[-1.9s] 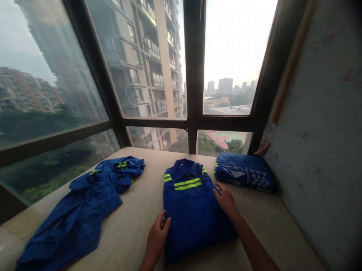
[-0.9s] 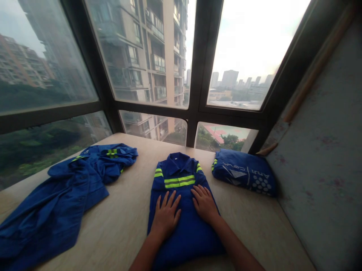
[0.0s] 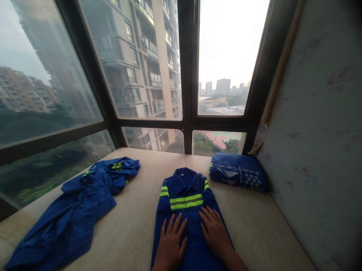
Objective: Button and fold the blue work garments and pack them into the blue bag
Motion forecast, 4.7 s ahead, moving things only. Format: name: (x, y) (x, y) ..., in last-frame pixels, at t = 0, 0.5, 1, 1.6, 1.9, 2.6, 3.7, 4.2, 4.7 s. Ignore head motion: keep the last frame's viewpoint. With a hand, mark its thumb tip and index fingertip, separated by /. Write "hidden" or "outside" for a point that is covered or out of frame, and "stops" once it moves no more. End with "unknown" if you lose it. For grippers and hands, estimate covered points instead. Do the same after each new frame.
blue work jacket with reflective stripes: (189, 222) (189, 222) (189, 222) (187, 224) (187, 222) (186, 220) (191, 228) stops
left hand: (182, 237)/(188, 219) (183, 250)/(190, 231) (181, 250)/(187, 230) (181, 203)/(179, 198) (179, 197)/(178, 192) (179, 206)/(182, 205) (155, 244)/(166, 235) (152, 254)/(168, 251) (156, 258)/(169, 243)
right hand: (203, 224)/(198, 213) (193, 221)/(192, 208) (183, 211)/(181, 200) (184, 209)/(182, 203) (183, 208)/(181, 201) (183, 209)/(181, 200) (228, 240)/(217, 233) (226, 236)/(213, 233) (221, 236)/(212, 232)

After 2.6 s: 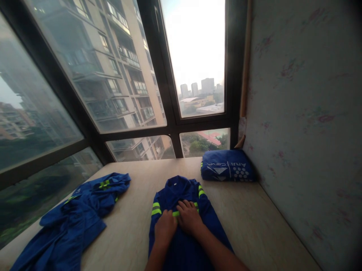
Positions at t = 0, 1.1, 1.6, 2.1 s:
blue work jacket with reflective stripes: (181, 230) (186, 237) (184, 242) (183, 239)
left hand: (173, 216)/(176, 215) (151, 264)/(162, 251) outside/(164, 268) outside/(165, 260)
right hand: (177, 218)/(175, 209) (224, 240)/(213, 235) (222, 237)/(209, 236) (217, 238)/(209, 236)

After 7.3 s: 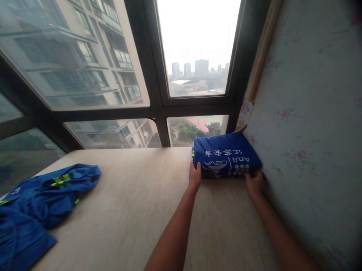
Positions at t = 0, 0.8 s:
left hand: (198, 161)/(195, 158) (92, 256)/(100, 248)
right hand: (246, 168)/(251, 167) (241, 205)/(238, 196)

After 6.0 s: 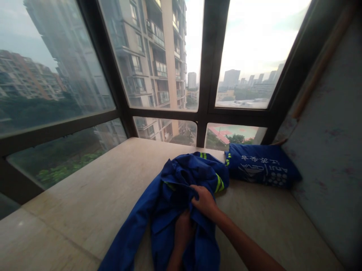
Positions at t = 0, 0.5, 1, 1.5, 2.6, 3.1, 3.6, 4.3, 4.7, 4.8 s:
blue work jacket with reflective stripes: (178, 207) (194, 213) (193, 214) (193, 207) (193, 204) (204, 193) (193, 186) (190, 195) stops
left hand: (195, 215)/(196, 208) (185, 196)/(187, 193) (178, 223)/(187, 221) (194, 179)/(197, 178) (182, 154)/(180, 155) (169, 92)/(171, 89) (184, 108)/(179, 103) (193, 241)/(198, 221) (192, 238)/(197, 221) (192, 237)/(196, 220)
right hand: (195, 199)/(189, 187) outside/(279, 257) unknown

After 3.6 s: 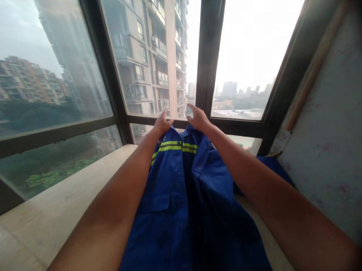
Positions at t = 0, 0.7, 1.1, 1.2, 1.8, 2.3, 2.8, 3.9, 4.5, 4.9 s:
blue work jacket with reflective stripes: (187, 199) (183, 210) (186, 209) (186, 209) (186, 209) (186, 209) (186, 209) (184, 219) (181, 216) (182, 217)
left hand: (178, 118)/(174, 113) (184, 265)/(190, 241) (183, 262)/(189, 240) (183, 261)/(189, 240) (185, 260)/(189, 239) (187, 260)/(189, 240) (188, 261)/(189, 240) outside/(174, 264) (175, 267)/(172, 257) outside

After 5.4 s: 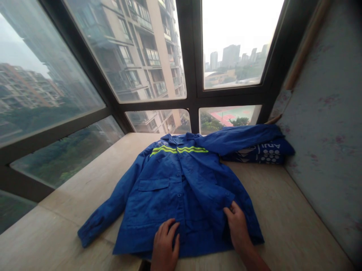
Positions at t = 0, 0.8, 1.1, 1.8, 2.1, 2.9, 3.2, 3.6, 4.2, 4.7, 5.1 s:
left hand: (176, 234)/(179, 224) (182, 235)/(185, 224) (182, 208)/(181, 197) (184, 196)/(184, 199) (183, 195)/(182, 198) (185, 198)/(185, 198) (184, 199)/(186, 198) (185, 199)/(187, 199) (185, 198)/(186, 199) (184, 198)/(184, 197) (183, 199)/(184, 196)
right hand: (222, 206)/(219, 200) (199, 224)/(192, 222) (218, 209)/(215, 203) (205, 190)/(202, 188) (192, 196)/(193, 189) (196, 190)/(192, 192) (190, 199)/(187, 199) (190, 199)/(187, 197) (187, 200)/(185, 199) (186, 198)/(186, 198) (187, 194)/(186, 200)

